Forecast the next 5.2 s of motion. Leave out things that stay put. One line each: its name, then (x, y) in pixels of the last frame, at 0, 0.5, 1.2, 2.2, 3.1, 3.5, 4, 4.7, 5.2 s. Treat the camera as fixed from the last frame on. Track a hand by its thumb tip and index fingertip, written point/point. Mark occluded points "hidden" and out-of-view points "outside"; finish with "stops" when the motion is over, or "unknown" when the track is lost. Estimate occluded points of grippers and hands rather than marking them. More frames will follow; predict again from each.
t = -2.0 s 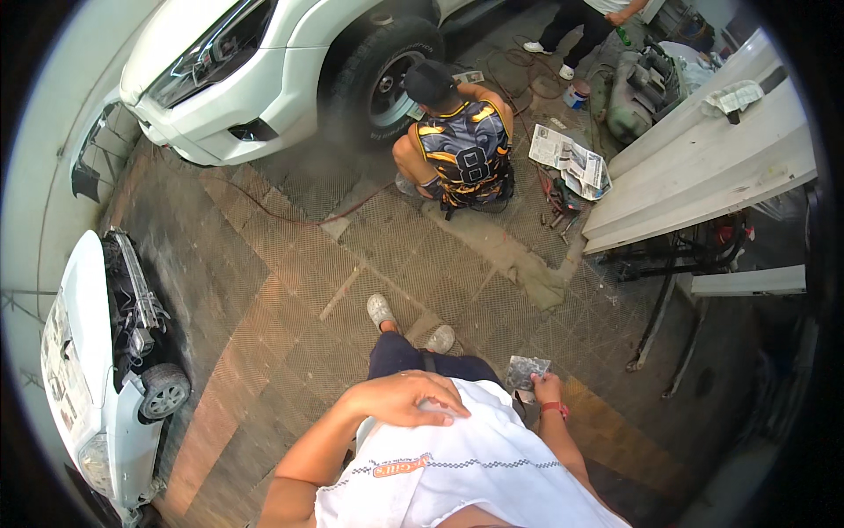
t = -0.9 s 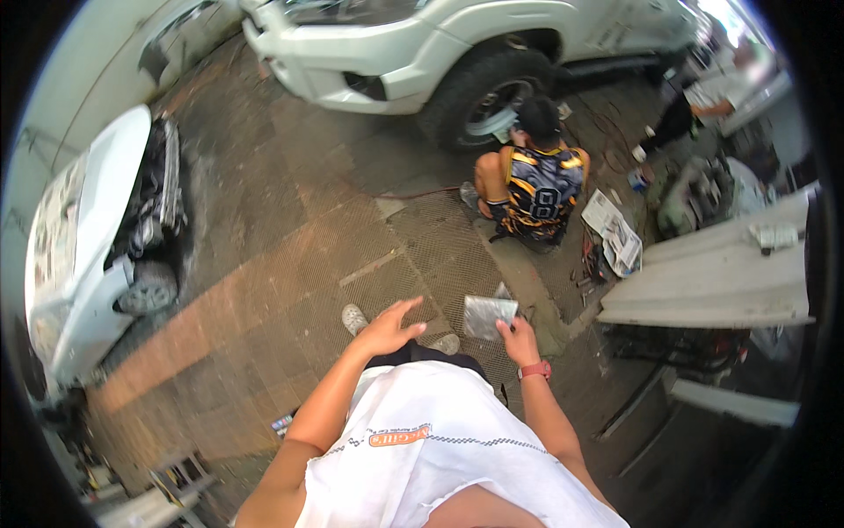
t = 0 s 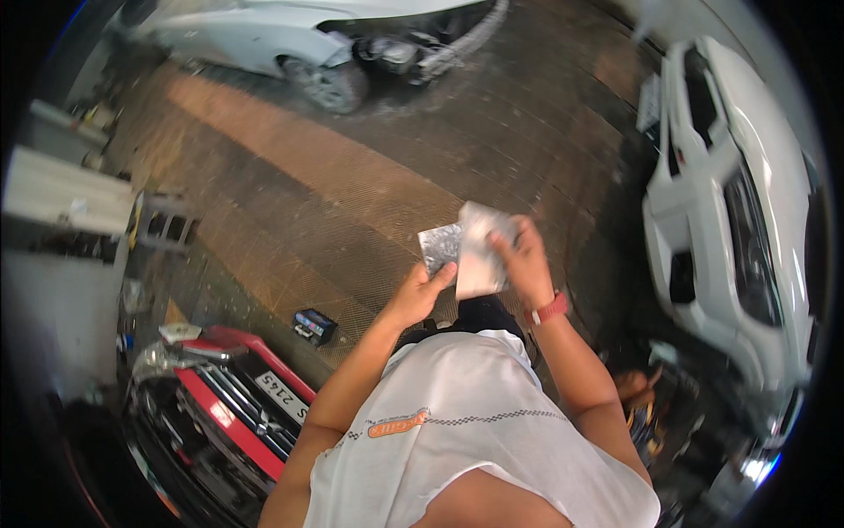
pink-stained metal putty spreader: (484, 249) (368, 126) (265, 143) (128, 230) (92, 301) (85, 322) (89, 361) (86, 360) (81, 348)
mottled gray metal putty spreader: (442, 248) (352, 179) (210, 175) (123, 248) (97, 314) (87, 321) (80, 335) (82, 354) (76, 335)
left hand: (450, 264)/(459, 259) (353, 182)/(354, 185) (210, 180)/(211, 184) (121, 251)/(124, 256) (94, 313)/(100, 309) (86, 329)/(87, 328) (89, 358)/(90, 360) (84, 355)/(87, 355) (79, 350)/(82, 352)
right hand: (501, 230)/(508, 223) (362, 126)/(364, 122) (259, 140)/(255, 141) (127, 224)/(132, 220) (90, 290)/(93, 291) (84, 313)/(88, 316) (78, 334)/(79, 334) (81, 352)/(81, 351) (75, 334)/(76, 335)

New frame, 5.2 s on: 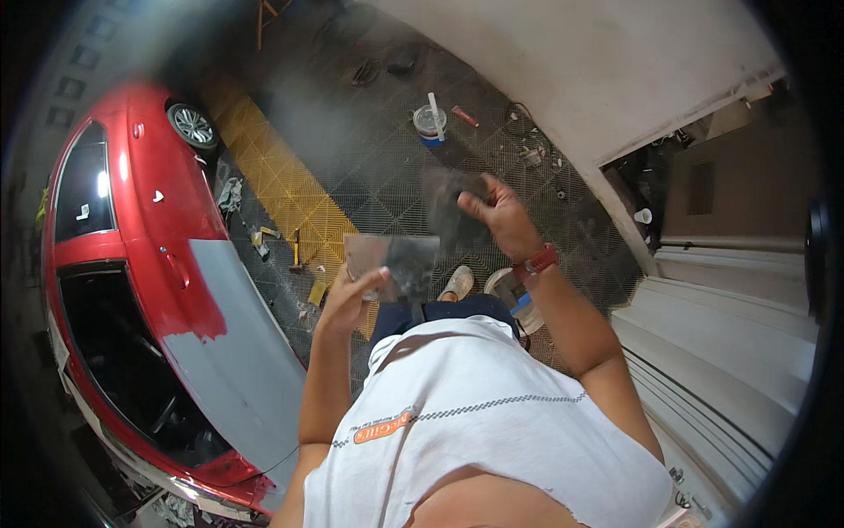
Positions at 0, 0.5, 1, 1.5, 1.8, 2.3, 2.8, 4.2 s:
pink-stained metal putty spreader: (392, 265) (383, 162) (413, 112) (391, 114) (418, 98) (412, 151) (422, 202) (444, 226)
mottled gray metal putty spreader: (456, 209) (402, 143) (426, 73) (452, 61) (429, 67) (397, 105) (383, 201) (426, 160)
left hand: (378, 264)/(375, 254) (390, 171)/(391, 164) (408, 115)/(407, 116) (401, 113)/(388, 121) (430, 84)/(419, 96) (435, 123)/(432, 138) (415, 206)/(438, 226) (455, 229)/(435, 239)
right hand: (460, 206)/(458, 192) (425, 156)/(412, 134) (430, 87)/(431, 96) (445, 54)/(435, 50) (421, 59)/(415, 56) (400, 106)/(377, 90) (380, 191)/(351, 173) (414, 157)/(405, 167)

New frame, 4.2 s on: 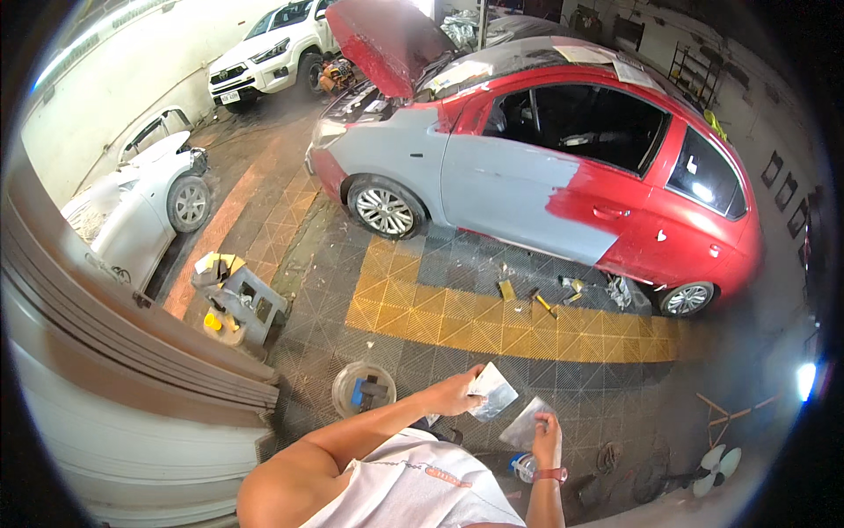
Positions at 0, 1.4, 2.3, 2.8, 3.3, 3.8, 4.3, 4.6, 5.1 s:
pink-stained metal putty spreader: (492, 392) (536, 457) (546, 445) (510, 495) (512, 509) (546, 519) (547, 523) outside outside
mottled gray metal putty spreader: (527, 424) (568, 455) (540, 474) (498, 491) (497, 512) (535, 513) (543, 520) (538, 526) outside
round metal can lid: (527, 467) (527, 467) (527, 467) (527, 467) (527, 467) (527, 467) (532, 469) (536, 470) (494, 486)
long flat mixing stick: (536, 476) (536, 476) (536, 476) (536, 476) (536, 476) (536, 476) (537, 476) (539, 479) (498, 490)
left hand: (485, 395)/(489, 381) (539, 470)/(526, 457) (543, 446)/(540, 442) (487, 467)/(488, 462) (478, 461)/(476, 453) (518, 477)/(549, 464) (519, 475)/(549, 465) (519, 477)/(551, 469) (484, 496)/(508, 477)
right hand: (537, 419)/(537, 409) (566, 459)/(572, 449) (533, 482)/(546, 471) (504, 503)/(490, 505) (506, 517)/(495, 516) (539, 525)/(537, 522) outside/(551, 527) outside outside

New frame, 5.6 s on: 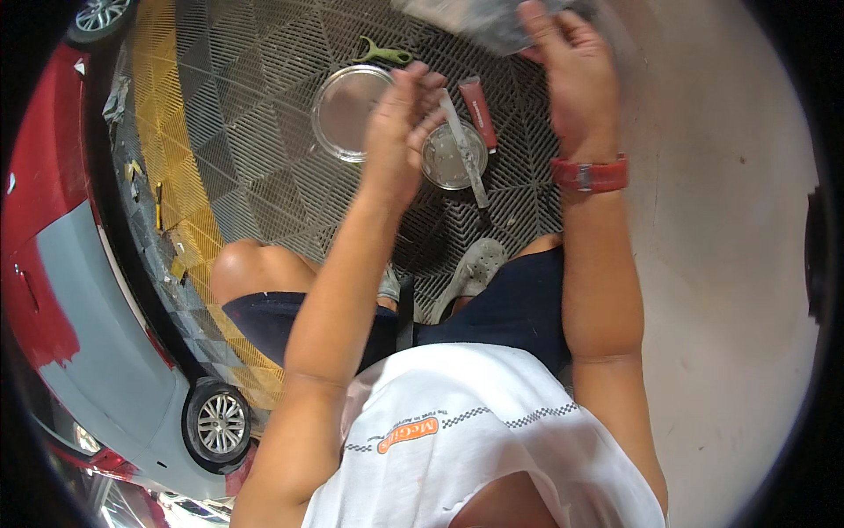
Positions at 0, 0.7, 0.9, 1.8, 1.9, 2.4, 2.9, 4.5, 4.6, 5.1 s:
pink-stained metal putty spreader: (455, 13) (307, 61) (338, 78) (246, 70) (250, 69) (293, 49) (293, 57) (336, 53) (323, 44) (329, 26)
mottled gray metal putty spreader: (517, 24) (410, 14) (311, 35) (210, 96) (213, 94) (248, 62) (251, 56) (292, 55) (271, 36) (275, 24)
long flat mixing stick: (466, 153) (466, 153) (466, 153) (457, 106) (448, 88) (357, 117) (386, 99) (298, 160) (294, 158) (390, 113)
left hand: (406, 77)/(432, 80) (258, 66)/(287, 48) (287, 70)/(313, 52) (210, 91)/(225, 73) (214, 89)/(230, 71) (263, 59)/(275, 51) (266, 62)/(273, 59) (303, 54)/(323, 39) (289, 42)/(303, 23) (291, 27)/(302, 9)
right hand: (526, 5)/(520, 13) (437, 15)/(428, 6) (410, 37)/(399, 38) (491, 146)/(491, 142) (505, 115)/(504, 110) (381, 99)/(381, 87) (417, 75)/(414, 73) (427, 268)/(402, 248) (441, 258)/(426, 211) (410, 103)/(411, 96)

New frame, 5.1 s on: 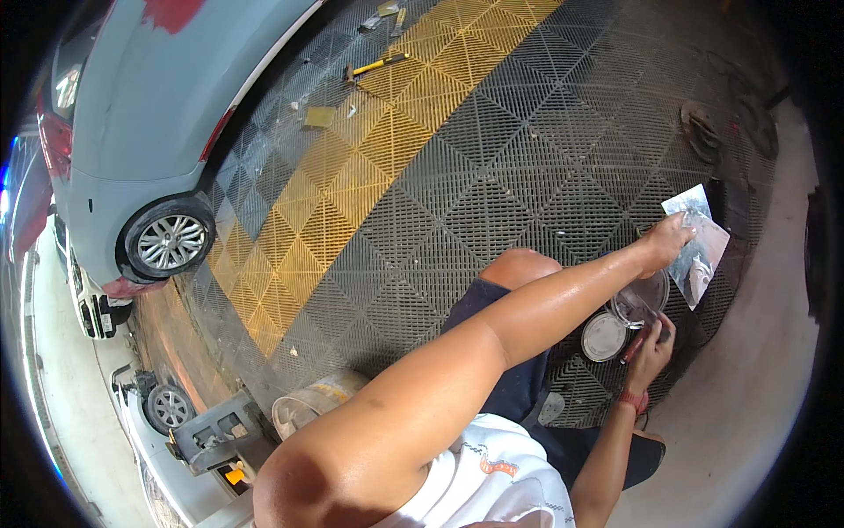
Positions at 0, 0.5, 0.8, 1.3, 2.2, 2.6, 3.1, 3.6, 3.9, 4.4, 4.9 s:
pink-stained metal putty spreader: (698, 257) (688, 248) (675, 247) (676, 255) (696, 260) (699, 279) (691, 251) (685, 248) (696, 250) (697, 247) (696, 279)
mottled gray metal putty spreader: (687, 205) (678, 191) (675, 193) (671, 214) (688, 201) (700, 223) (744, 295) (692, 296) (726, 307) (718, 310) (708, 334)
long flat mixing stick: (649, 312) (693, 347) (724, 376) (694, 348) (673, 315) (678, 308) (684, 300) stops
left hand: (692, 227)/(700, 225) (681, 223)/(675, 211) (677, 219)/(681, 220) (681, 231)/(685, 241) (692, 233)/(698, 229) (698, 248)/(708, 251) (696, 221)/(700, 223) (682, 222)/(675, 208) (688, 215)/(695, 213) (690, 220)/(691, 210) (702, 243)/(710, 248)
right hand: (659, 321)/(657, 313) (712, 403)/(713, 389) (708, 457)/(716, 439) (641, 422)/(645, 413) (703, 349)/(698, 337) (724, 293)/(719, 281) (747, 298)/(755, 289) (688, 335)/(685, 295) (712, 330)/(739, 300) (716, 317)/(729, 295) (724, 331)/(731, 310)

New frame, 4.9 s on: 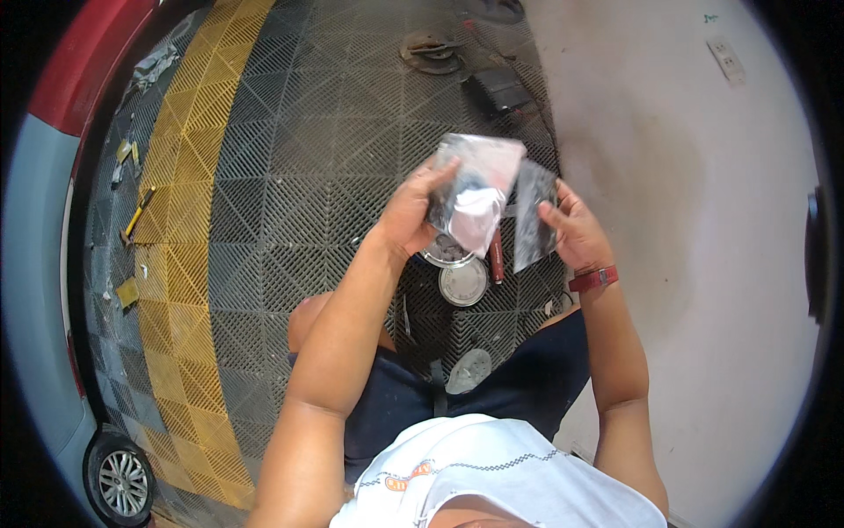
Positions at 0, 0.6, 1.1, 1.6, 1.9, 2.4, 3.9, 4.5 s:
pink-stained metal putty spreader: (476, 189) (426, 155) (450, 161) (459, 167) (440, 158) (444, 158) (495, 181) (493, 178)
mottled gray metal putty spreader: (534, 214) (512, 215) (510, 202) (494, 198) (491, 210) (491, 214) (457, 141) (455, 141)
red hardener tube: (497, 257) (497, 257) (497, 257) (497, 257) (497, 257) (497, 257) (497, 257) (543, 223)
left hand: (454, 158)/(471, 152) (407, 145)/(410, 137) (429, 150)/(432, 140) (447, 153)/(437, 142) (418, 145)/(422, 135) (426, 145)/(435, 135) (469, 154)/(482, 153) (465, 154)/(477, 154)
right hand: (547, 200)/(542, 176) (514, 249)/(484, 226) (506, 226)/(507, 181) (504, 230)/(470, 208) (506, 244)/(478, 211) (511, 233)/(505, 196) (532, 217)/(528, 218) (525, 226)/(525, 224)

